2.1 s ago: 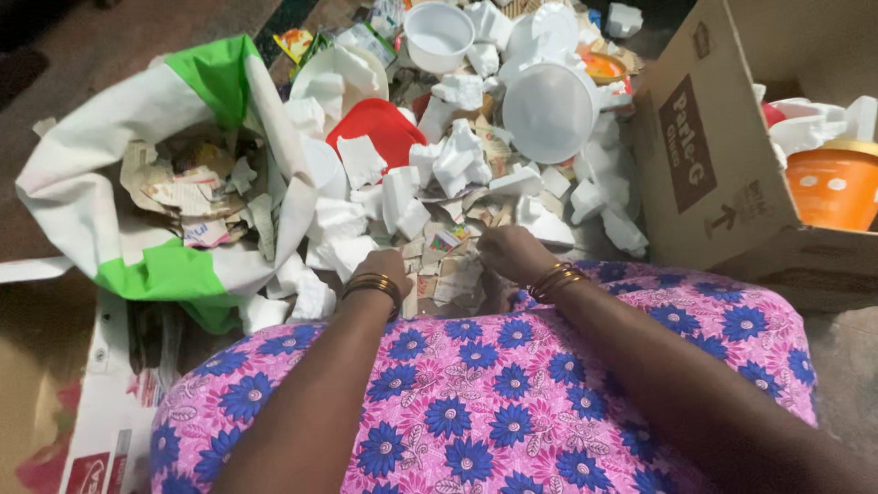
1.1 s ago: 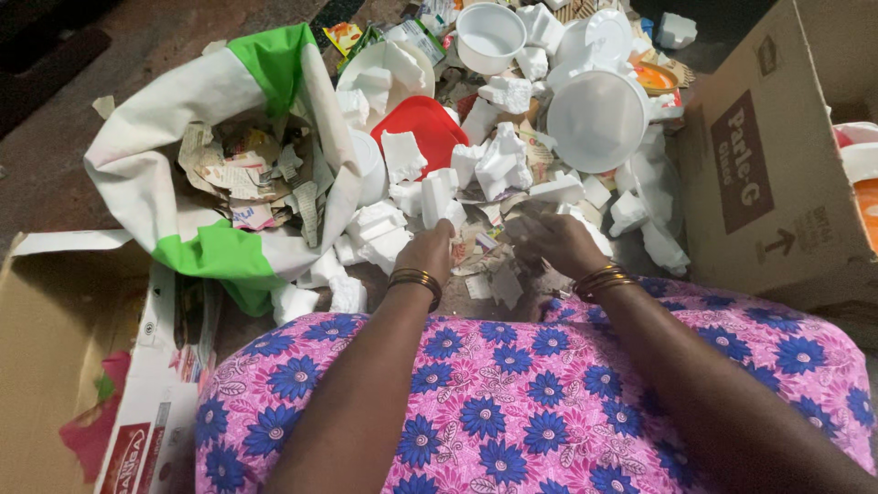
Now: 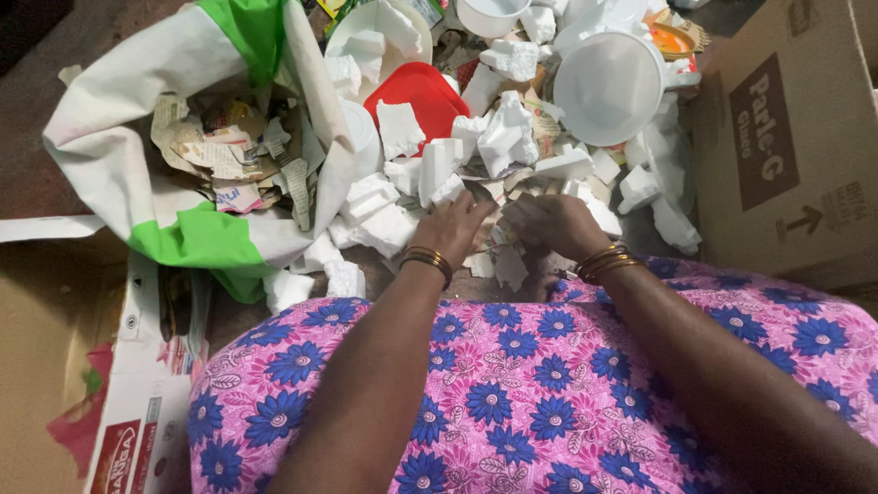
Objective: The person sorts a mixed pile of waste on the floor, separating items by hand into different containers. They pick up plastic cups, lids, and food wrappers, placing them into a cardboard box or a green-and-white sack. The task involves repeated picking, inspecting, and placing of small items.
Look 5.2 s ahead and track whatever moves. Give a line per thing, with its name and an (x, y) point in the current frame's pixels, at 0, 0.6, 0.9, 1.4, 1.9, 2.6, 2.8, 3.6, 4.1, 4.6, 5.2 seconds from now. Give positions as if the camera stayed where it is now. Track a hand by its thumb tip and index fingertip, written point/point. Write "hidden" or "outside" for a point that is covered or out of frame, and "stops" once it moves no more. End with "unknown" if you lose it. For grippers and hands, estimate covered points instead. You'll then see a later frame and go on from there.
handful of torn paper scraps: (516, 220) (530, 199) (540, 197) (515, 195) (301, 169) hidden hidden hidden hidden hidden hidden
small printed paper scraps: (483, 220) (485, 216) (474, 195) (332, 127) hidden hidden hidden hidden hidden hidden hidden
white foam chunk: hidden hidden hidden hidden hidden hidden hidden (434, 215) (431, 217) (465, 192) outside
white foam block: hidden hidden hidden hidden hidden hidden hidden (472, 255) (479, 254) (556, 202) outside
left hand: (472, 247)/(488, 208) (478, 232)/(472, 219) (472, 202)/(466, 201) (304, 116)/(296, 123) (195, 124)/(138, 91) (412, 195)/(403, 175) (379, 181)/(378, 184) (434, 231)/(413, 202) (424, 223)/(407, 203) (460, 192)/(435, 184) outside
right hand: (524, 220)/(537, 219) (534, 208)/(541, 210) (541, 203)/(548, 209) (522, 195)/(514, 196) (312, 99)/(309, 94) (434, 229)/(436, 223) (409, 246)/(416, 204) (494, 247)/(491, 205) (485, 280)/(478, 226) (544, 234)/(570, 177) outside

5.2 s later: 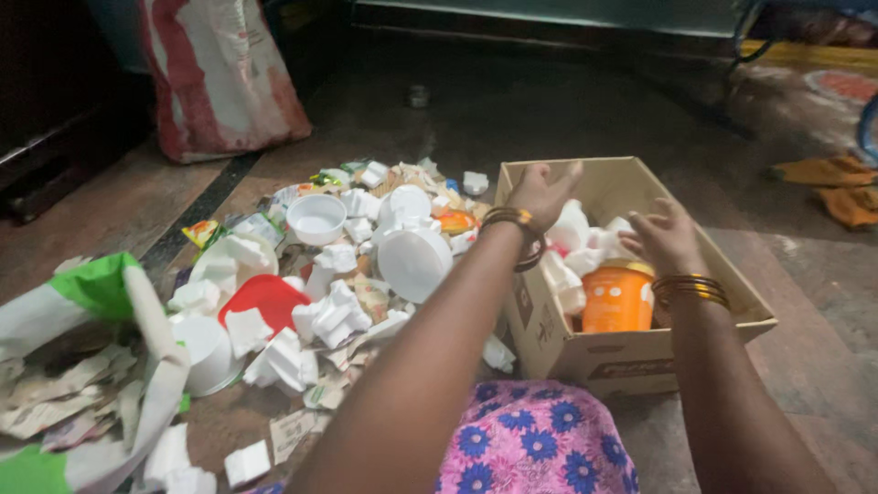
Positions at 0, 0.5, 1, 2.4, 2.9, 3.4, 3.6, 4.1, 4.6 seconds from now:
white foam piece: (167, 456) (167, 456) (170, 443) (279, 378) (293, 381) (299, 382) (295, 375) (436, 244) (551, 229)
small white foam block: (247, 464) (247, 464) (236, 441) (326, 396) (340, 396) (354, 394) (354, 373) (531, 212) (616, 213)
left hand: (579, 167)/(542, 170) (231, 415)/(230, 413) (261, 434)/(252, 430) (296, 392)/(290, 359) (291, 391)/(290, 376) (289, 387)/(284, 370) (285, 386)/(276, 375) (429, 264)/(419, 255) (521, 231)/(511, 213)
right hand: (634, 213)/(655, 197) (441, 279)/(438, 254) (266, 452)/(254, 397) (363, 353)/(358, 327) (331, 417)/(305, 392) (348, 407)/(338, 388) (346, 392)/(340, 372) (541, 230)/(552, 225) (640, 234)/(643, 226)

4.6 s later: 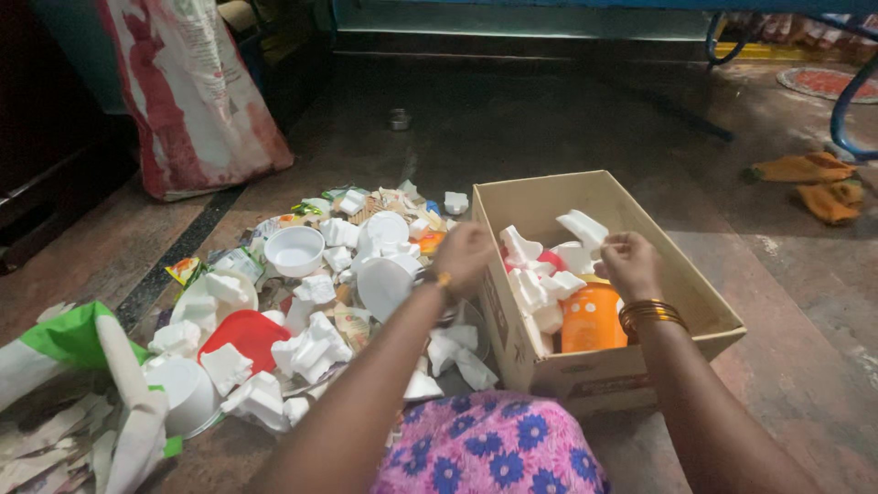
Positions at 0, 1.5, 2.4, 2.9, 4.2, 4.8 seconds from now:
long white foam piece: hidden (393, 331) (399, 334) (394, 328) (564, 231) hidden
left hand: (491, 251)/(481, 233) (296, 383)/(309, 366) (325, 402)/(321, 382) (321, 373)/(314, 361) (537, 217)/(525, 205) (349, 331)/(346, 324)
right hand: (605, 248)/(608, 241) (423, 334)/(419, 321) (414, 341)/(408, 321) (406, 334)/(406, 318) (579, 206)/(594, 203) (425, 256)/(429, 246)

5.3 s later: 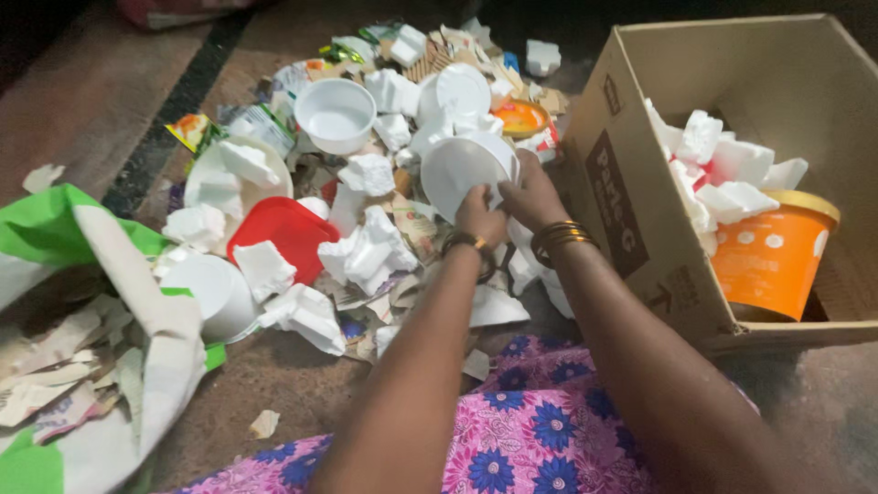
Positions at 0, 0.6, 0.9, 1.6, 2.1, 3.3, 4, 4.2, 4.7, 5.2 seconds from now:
large translucent plastic tub: (466, 176) (494, 138) (687, 94) (735, 118) stops
clear round plastic lid: hidden hidden hidden hidden (524, 226) (844, 156) hidden hidden hidden hidden
left hand: (506, 200)/(490, 184) (504, 197)/(506, 174) (617, 178)/(658, 152) (527, 229)/(527, 212) (511, 251)/(484, 236) (642, 212)/(614, 188) (357, 295)/(349, 279) (305, 273)/(286, 272) (328, 252)/(307, 249) (360, 266)/(340, 275)
right hand: (502, 181)/(520, 149) (509, 167)/(546, 124) (729, 144)/(762, 120) (650, 169)/(647, 150) (549, 214)/(547, 202) (818, 198)/outside (606, 142)/(615, 91) (377, 160)/(361, 130) (263, 154)/(254, 103) (284, 173)/(289, 163)

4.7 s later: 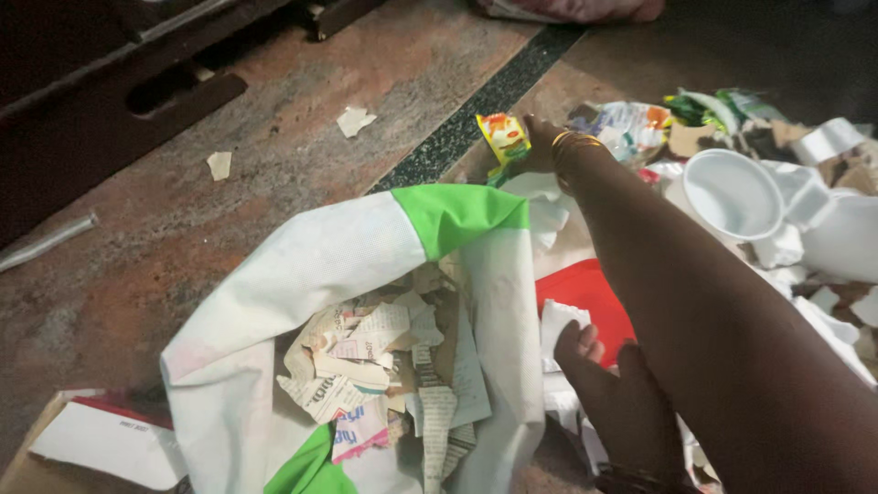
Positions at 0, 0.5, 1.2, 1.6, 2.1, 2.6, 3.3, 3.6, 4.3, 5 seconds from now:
cream round plastic lid: (551, 220) (551, 220) (578, 329) (596, 348) (656, 387) stops
green potato chips packet: hidden hidden (799, 443) (810, 441) (770, 412) (864, 454) stops
silver and pale blue foil wrapper: hidden hidden (670, 424) (702, 385) (650, 366) (708, 364) (737, 387) (356, 459) outside outside
left hand: (627, 351)/(578, 323) (605, 361)/(560, 351) (502, 334)/(525, 322) (563, 371)/(512, 342) (641, 412)/(595, 357) (685, 383)/(669, 375) (697, 436)/(667, 376) outside outside outside
right hand: (511, 177)/(525, 123) (532, 208)/(532, 196) outside/(705, 491) outside/(872, 437) (827, 435)/(838, 409) (838, 435)/(860, 402) (791, 465)/(769, 440) outside outside/(192, 480) outside/(512, 471)

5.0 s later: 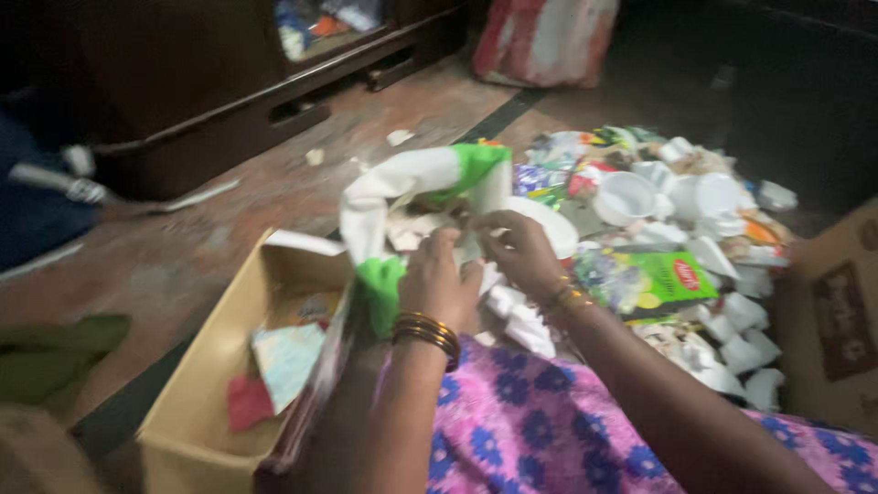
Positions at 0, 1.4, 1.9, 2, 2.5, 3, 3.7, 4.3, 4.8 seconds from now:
clear and purple plastic wrapper: (604, 281) (603, 263) (603, 258) (601, 263) (588, 273) (601, 261) (405, 282) (298, 329) (302, 332)
left hand: (478, 260)/(453, 231) (593, 266)/(570, 240) (600, 246)/(565, 236) (603, 240)/(571, 224) (571, 263)/(550, 239) (586, 263)/(566, 227) (364, 283)/(365, 263) (260, 356)/(259, 333) (275, 346)/(270, 328)
right hand: (481, 239)/(478, 230) (643, 251)/(613, 255) (618, 266)/(627, 237) (614, 267)/(612, 247) (619, 280)/(602, 247) (615, 273)/(623, 246) (431, 258)/(420, 252) (340, 308)/(300, 285) (366, 261)/(354, 236)

